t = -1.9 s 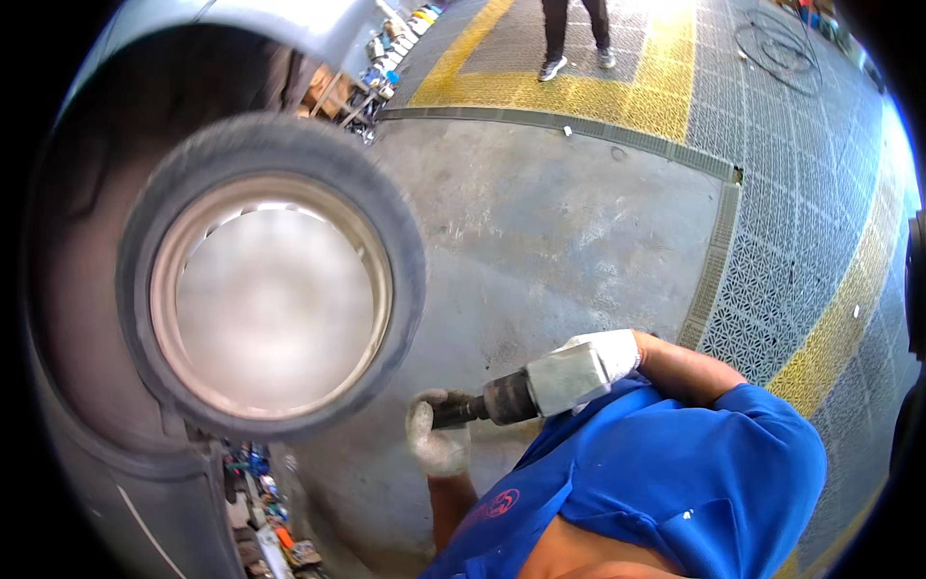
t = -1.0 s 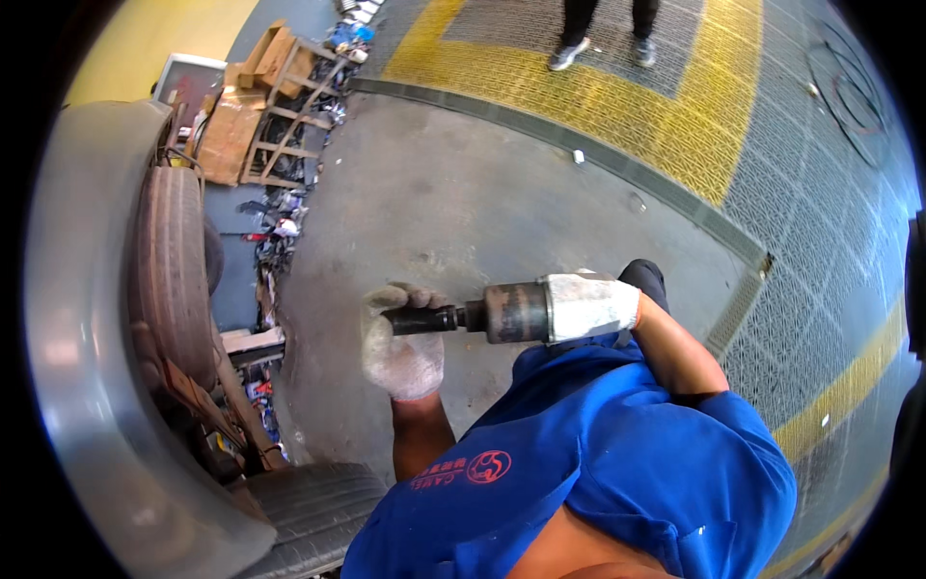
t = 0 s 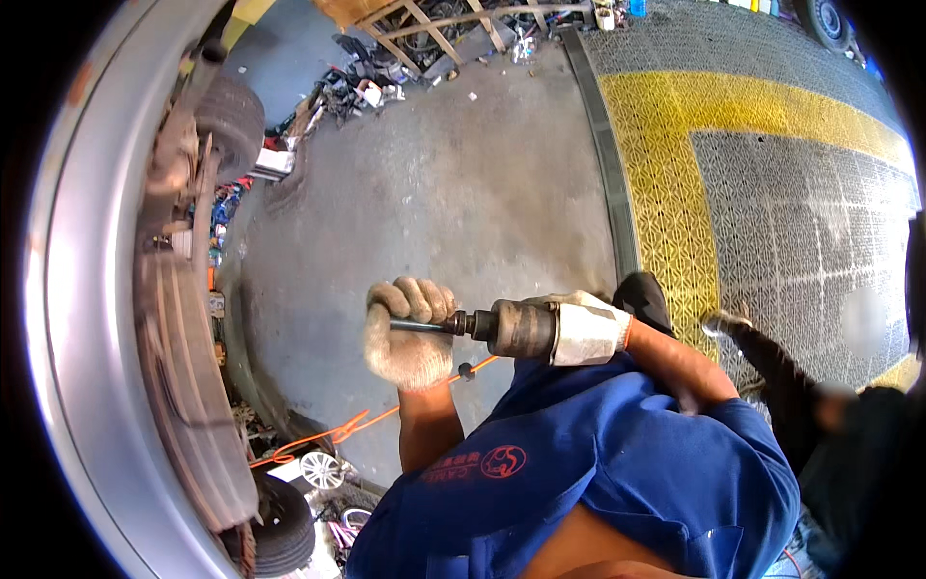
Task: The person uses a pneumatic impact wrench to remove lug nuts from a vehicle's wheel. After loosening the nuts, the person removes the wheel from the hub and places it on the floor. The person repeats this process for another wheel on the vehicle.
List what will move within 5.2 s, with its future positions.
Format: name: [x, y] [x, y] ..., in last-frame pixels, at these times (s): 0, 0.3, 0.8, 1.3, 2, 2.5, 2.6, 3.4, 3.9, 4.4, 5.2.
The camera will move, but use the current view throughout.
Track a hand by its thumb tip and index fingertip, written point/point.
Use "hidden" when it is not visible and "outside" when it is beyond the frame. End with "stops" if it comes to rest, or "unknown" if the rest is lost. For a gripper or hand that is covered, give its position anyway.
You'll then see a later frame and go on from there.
pneumatic impact wrench: [518, 330] [465, 145] [384, 48] [307, 49] [236, 112] [225, 117] [224, 119] [216, 122] [212, 123] [210, 120] [239, 104]
steel wheel with black tire: [221, 130] [221, 130] [221, 130] [221, 130] [221, 130] [221, 130] [221, 130] [197, 148] stops
orange air hose: [362, 424] [332, 246] [371, 53] [264, 83] [235, 115] [221, 133] [223, 134] [248, 103] [246, 109] [240, 107] [231, 119]
left hand: [377, 308]/[401, 324] [351, 104]/[366, 124] [316, 58]/[324, 57] [270, 69]/[275, 64] [221, 120]/[216, 130] [205, 128]/[204, 136] [203, 128]/[202, 134] [200, 134]/[202, 137] [195, 132]/[198, 135] [191, 133]/[191, 141] [241, 116]/[244, 119]
right hand: [547, 355]/[523, 319] [503, 184]/[480, 169] [412, 44]/[393, 52] [324, 46]/[308, 54] [244, 103]/[240, 118] [228, 116]/[233, 129] [228, 124]/[237, 128] [239, 112]/[229, 118] [236, 115]/[228, 123] [230, 113]/[222, 119] [233, 95]/[236, 111]

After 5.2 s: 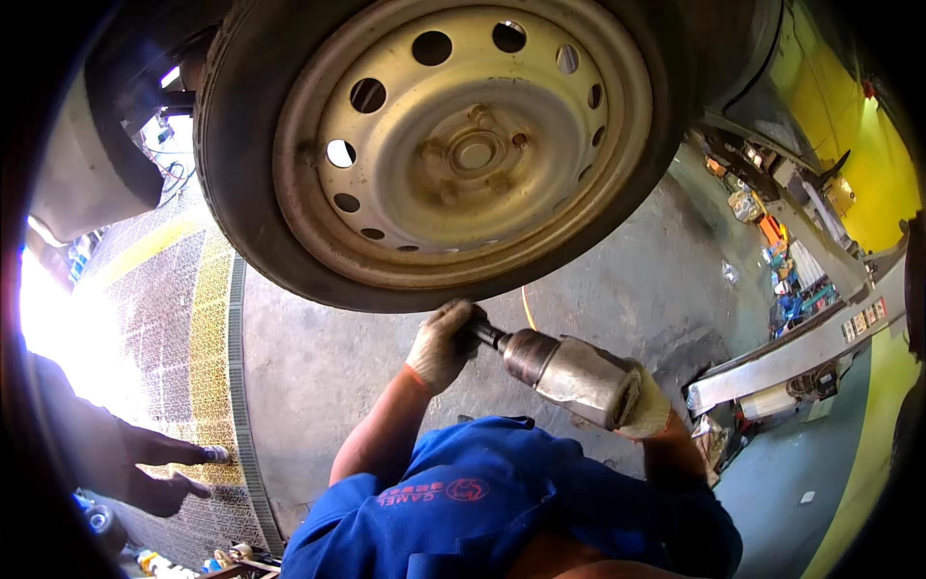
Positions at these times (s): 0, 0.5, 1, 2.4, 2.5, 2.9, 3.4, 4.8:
pneumatic impact wrench: [553, 368] [563, 357] [553, 290] [580, 270] [581, 265] [582, 262] [592, 308] [559, 351]
rusty lug nut: [499, 184] [499, 184] [499, 184] hidden hidden hidden [528, 148] hidden
orange air hose: [527, 307] [572, 302] [506, 361] [483, 342] [489, 338] [514, 345] [539, 349] [540, 296]
left hand: [475, 316]/[482, 318] [467, 295]/[489, 317] [508, 207]/[535, 214] [532, 189]/[546, 198] [539, 187]/[550, 194] [535, 161]/[550, 173] [536, 148]/[537, 154] [471, 289]/[475, 292]
right hand: [599, 395]/[576, 357] [596, 386]/[575, 352] [524, 356]/[543, 306] [577, 323]/[566, 306] [570, 328]/[565, 302] [549, 324]/[557, 298] [553, 348]/[561, 318] [591, 386]/[576, 348]

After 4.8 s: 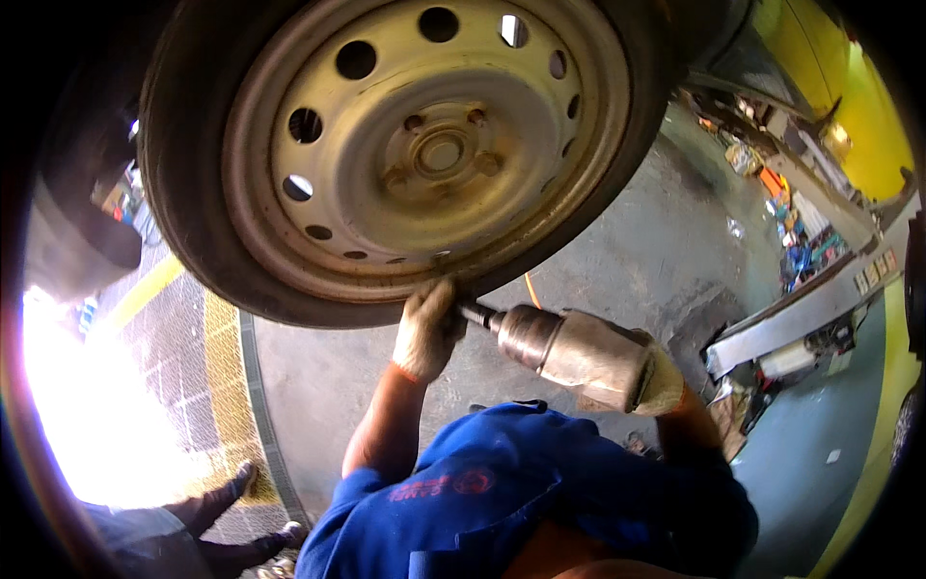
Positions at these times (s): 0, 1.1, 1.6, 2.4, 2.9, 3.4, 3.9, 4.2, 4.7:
pneumatic impact wrench: [558, 347] [575, 269] [565, 264] [571, 237] [574, 234] [563, 223] [557, 265] [568, 332] [550, 368]
orange air hose: [532, 292] [537, 342] [517, 346] [484, 352] [501, 345] [491, 350] [485, 350] [542, 375] [597, 285]
left hand: [460, 294]/[466, 296] [496, 177]/[525, 171] [489, 163]/[513, 171] [506, 137]/[522, 147] [509, 128]/[528, 137] [487, 117]/[512, 126] [465, 129]/[475, 124] [453, 291]/[460, 278] [464, 344]/[482, 358]
right hand: [595, 382]/[577, 341] [601, 318]/[574, 298] [554, 325]/[563, 281] [545, 316]/[554, 278] [559, 325]/[558, 281] [539, 309]/[544, 273] [565, 313]/[542, 298] [583, 382]/[581, 336] [584, 422]/[572, 365]

